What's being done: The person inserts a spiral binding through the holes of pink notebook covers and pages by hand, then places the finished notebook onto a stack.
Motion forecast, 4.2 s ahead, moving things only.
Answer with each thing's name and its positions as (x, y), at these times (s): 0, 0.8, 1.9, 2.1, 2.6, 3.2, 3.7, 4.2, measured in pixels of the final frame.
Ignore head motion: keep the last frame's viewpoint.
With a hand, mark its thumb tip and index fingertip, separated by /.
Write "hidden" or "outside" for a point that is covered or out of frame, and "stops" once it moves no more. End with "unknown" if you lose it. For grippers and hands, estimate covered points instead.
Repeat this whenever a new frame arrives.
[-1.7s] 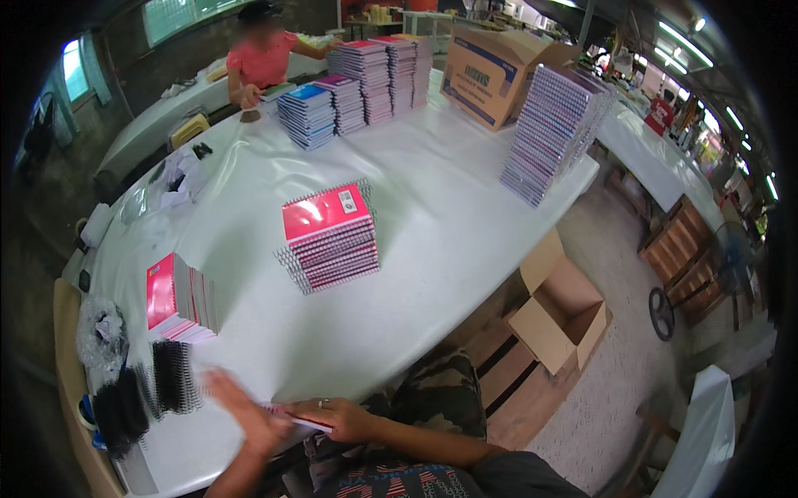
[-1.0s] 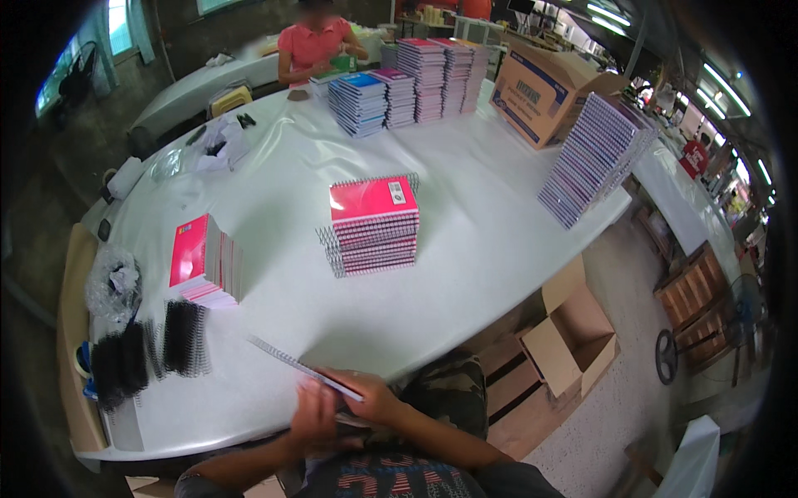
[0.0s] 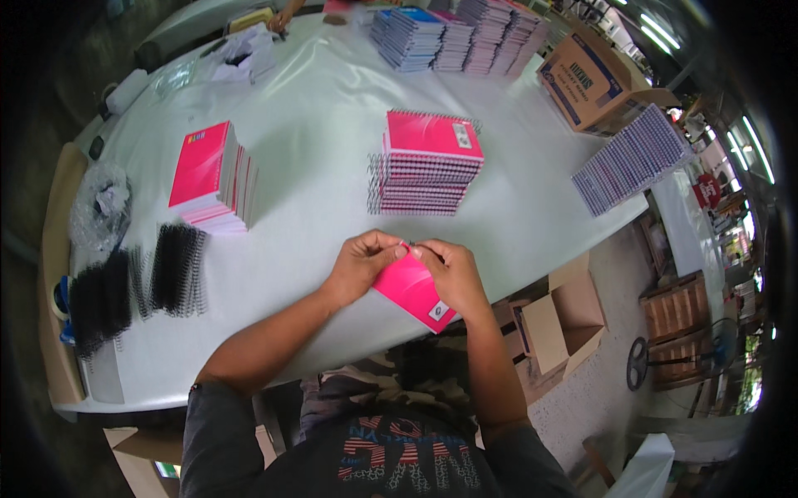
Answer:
pink notebook: (414, 286) (408, 278) (397, 291) (451, 193) (438, 135) stops
pink notebook: (199, 163) (199, 163) (199, 163) (199, 163) (199, 163) (205, 151) (334, 280) (358, 291)
black spiral coil: (413, 247) (407, 239) (407, 262) (451, 243) (431, 153) hidden hidden hidden
left hand: (399, 249)/(404, 248) (389, 237)/(397, 232) (373, 263)/(370, 249) (390, 216)/(398, 184) (390, 129)/(376, 120) (253, 175)/(238, 129) (356, 333)/(356, 307) (241, 269)/(236, 254)
right hand: (413, 256)/(417, 247) (410, 248)/(413, 238) (398, 269)/(402, 255) (469, 195)/(484, 176) (466, 148)/(481, 135) (505, 180)/(528, 163) (358, 286)/(344, 261) (374, 298)/(362, 280)

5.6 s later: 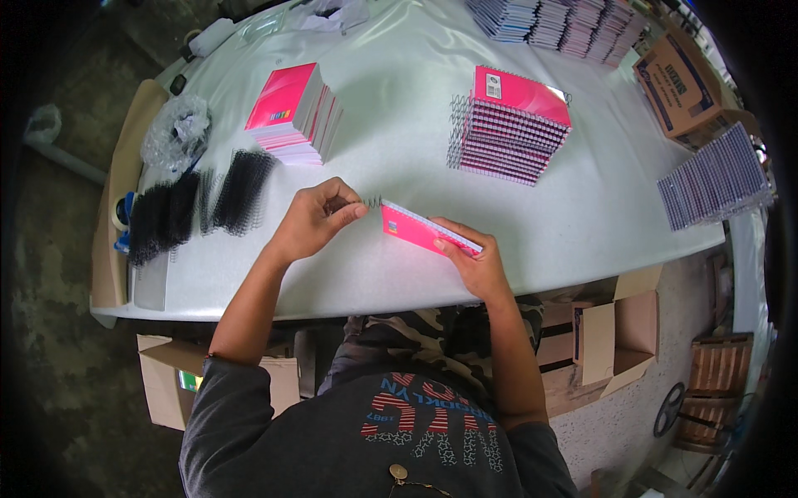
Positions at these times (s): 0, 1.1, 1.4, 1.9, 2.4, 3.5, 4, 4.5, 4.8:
pink notebook: (424, 232) (420, 243) (417, 243) (422, 248) (413, 256) (396, 303) (407, 288) (398, 277) (407, 264)
black spiral coil: (367, 204) (369, 221) (367, 221) (367, 221) (293, 213) (321, 252) (292, 245) (299, 230) (361, 233)
left hand: (360, 208)/(350, 206) (374, 233)/(378, 213) (375, 235)/(373, 216) (374, 232)/(380, 206) (383, 247)/(389, 196) (402, 356)/(384, 283) (395, 269)/(366, 255) (399, 228)/(374, 233) (381, 253)/(375, 235)
right hand: (438, 242)/(432, 220) (434, 252)/(423, 230) (431, 253)/(420, 231) (429, 256)/(421, 232) (423, 268)/(413, 244) (404, 303)/(390, 280) (405, 287)/(397, 264) (408, 277)/(400, 259) (418, 262)/(411, 246)

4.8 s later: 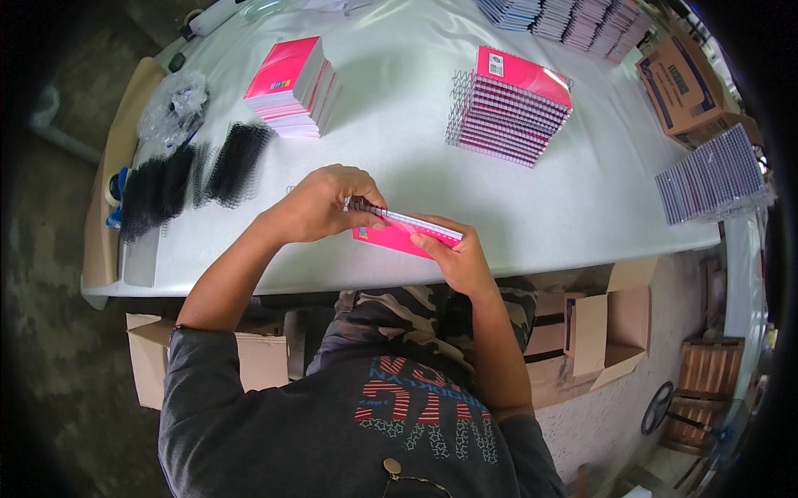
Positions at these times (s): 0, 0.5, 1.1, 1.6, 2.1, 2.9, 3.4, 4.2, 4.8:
pink notebook: (404, 235) (407, 232) (405, 235) (394, 267) (405, 252) (464, 242) (457, 243) (460, 224) (444, 232)
black spiral coil: (358, 203) (361, 201) (366, 206) (367, 209) (367, 213) (502, 196) (468, 196) (469, 193) (457, 210)
left hand: (377, 224)/(372, 205) (372, 211)/(369, 200) (373, 220)/(377, 206) (388, 267)/(353, 173) (398, 332)/(397, 256) (451, 284)/(463, 228) (452, 190)/(456, 189) (445, 180)/(456, 175) (431, 204)/(430, 194)
right hand: (415, 235)/(407, 219) (417, 235)/(409, 216) (415, 239)/(408, 220) (399, 268)/(389, 240) (408, 268)/(406, 238) (421, 264)/(480, 199) (464, 213)/(471, 211) (462, 198)/(467, 190) (446, 211)/(455, 199)

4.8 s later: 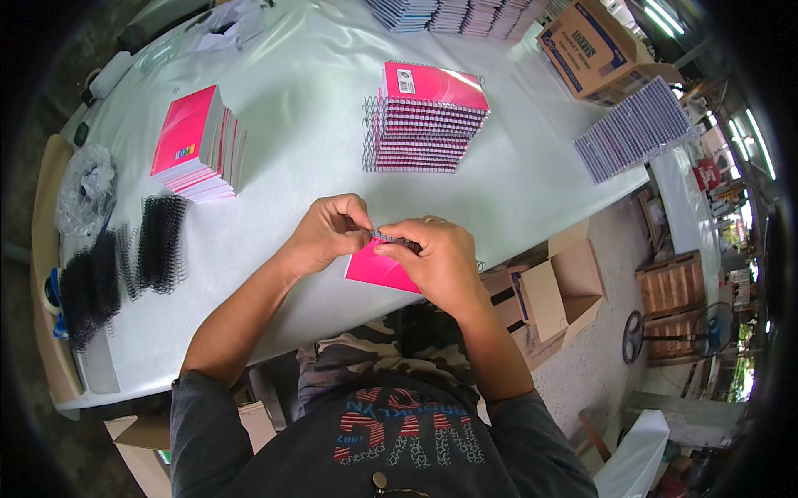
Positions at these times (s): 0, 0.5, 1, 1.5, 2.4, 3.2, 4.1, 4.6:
pink notebook: (387, 266) (483, 77) (444, 75) (438, 79) stops
pink notebook: (183, 129) (183, 129) (183, 129) (183, 129) (310, 283) (306, 247) (358, 234) (364, 232)
black spiral coil: (393, 239) (483, 117) (444, 52) (441, 61) stops
left hand: (366, 240)/(362, 231) (417, 82)/(379, 52) (399, 49)/(389, 45) (391, 72)/(381, 78) (283, 305)/(264, 276) (178, 234)/(161, 226) (307, 205)/(308, 219) (300, 210)/(295, 226)
right hand: (383, 246)/(389, 231) (530, 101)/(549, 79) (483, 84)/(503, 64) (470, 99)/(481, 99) (373, 232)/(340, 226) (340, 263)/(323, 245) (377, 237)/(368, 215) (379, 239)/(372, 219)

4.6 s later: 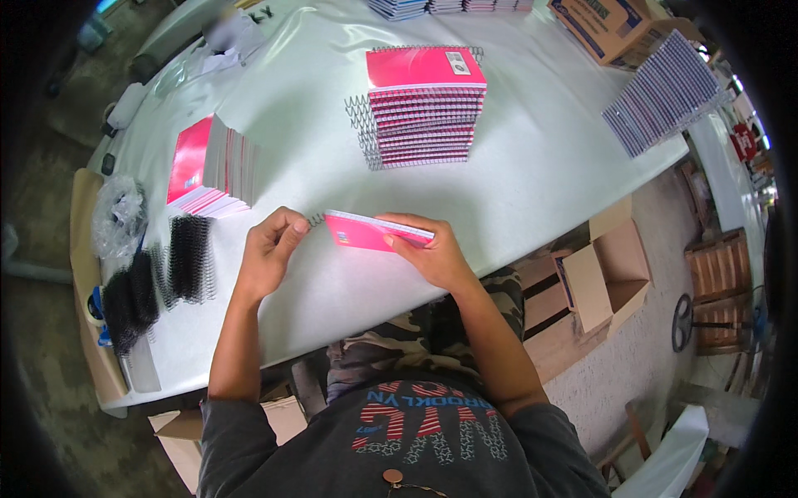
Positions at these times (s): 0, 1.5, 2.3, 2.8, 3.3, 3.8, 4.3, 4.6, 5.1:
pink notebook: (374, 233) (346, 232) (354, 240) (366, 247) (369, 252) (371, 251) (377, 241) (344, 245) (343, 246)
black spiral coil: (312, 222) (269, 243) (276, 240) (303, 232) (265, 262) (267, 262) hidden hidden hidden
left hand: (303, 220)/(303, 235) (298, 216)/(301, 224) (296, 228)/(304, 227) (307, 238)/(314, 228) (314, 238)/(327, 243) (310, 236)/(319, 241) (307, 237)/(311, 217) (311, 246)/(303, 219) (310, 252)/(304, 240)
right hand: (388, 240)/(379, 220) (371, 245)/(355, 223) (376, 251)/(358, 231) (381, 253)/(364, 234) (387, 259)/(369, 244) (386, 258)/(369, 241) (383, 251)/(368, 229) (369, 258)/(351, 235) (368, 261)/(349, 239)

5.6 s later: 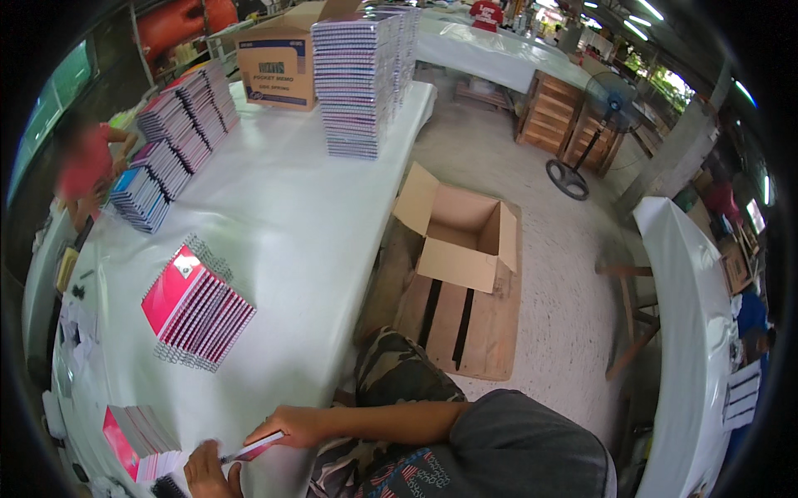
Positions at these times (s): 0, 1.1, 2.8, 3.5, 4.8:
pink notebook: (258, 447) (275, 471) (263, 411) (265, 369) (281, 396)
black spiral coil: (224, 459) (233, 483) (239, 366) (244, 346) (241, 371)
left hand: (234, 462)/(223, 456) (246, 485)/(207, 483) (298, 441)/(243, 401) (238, 363)/(241, 359) (232, 378)/(237, 366)
right hand: (272, 448)/(248, 444) (291, 468)/(256, 469) (276, 457)/(245, 386) (253, 371)/(248, 349) (246, 383)/(256, 369)

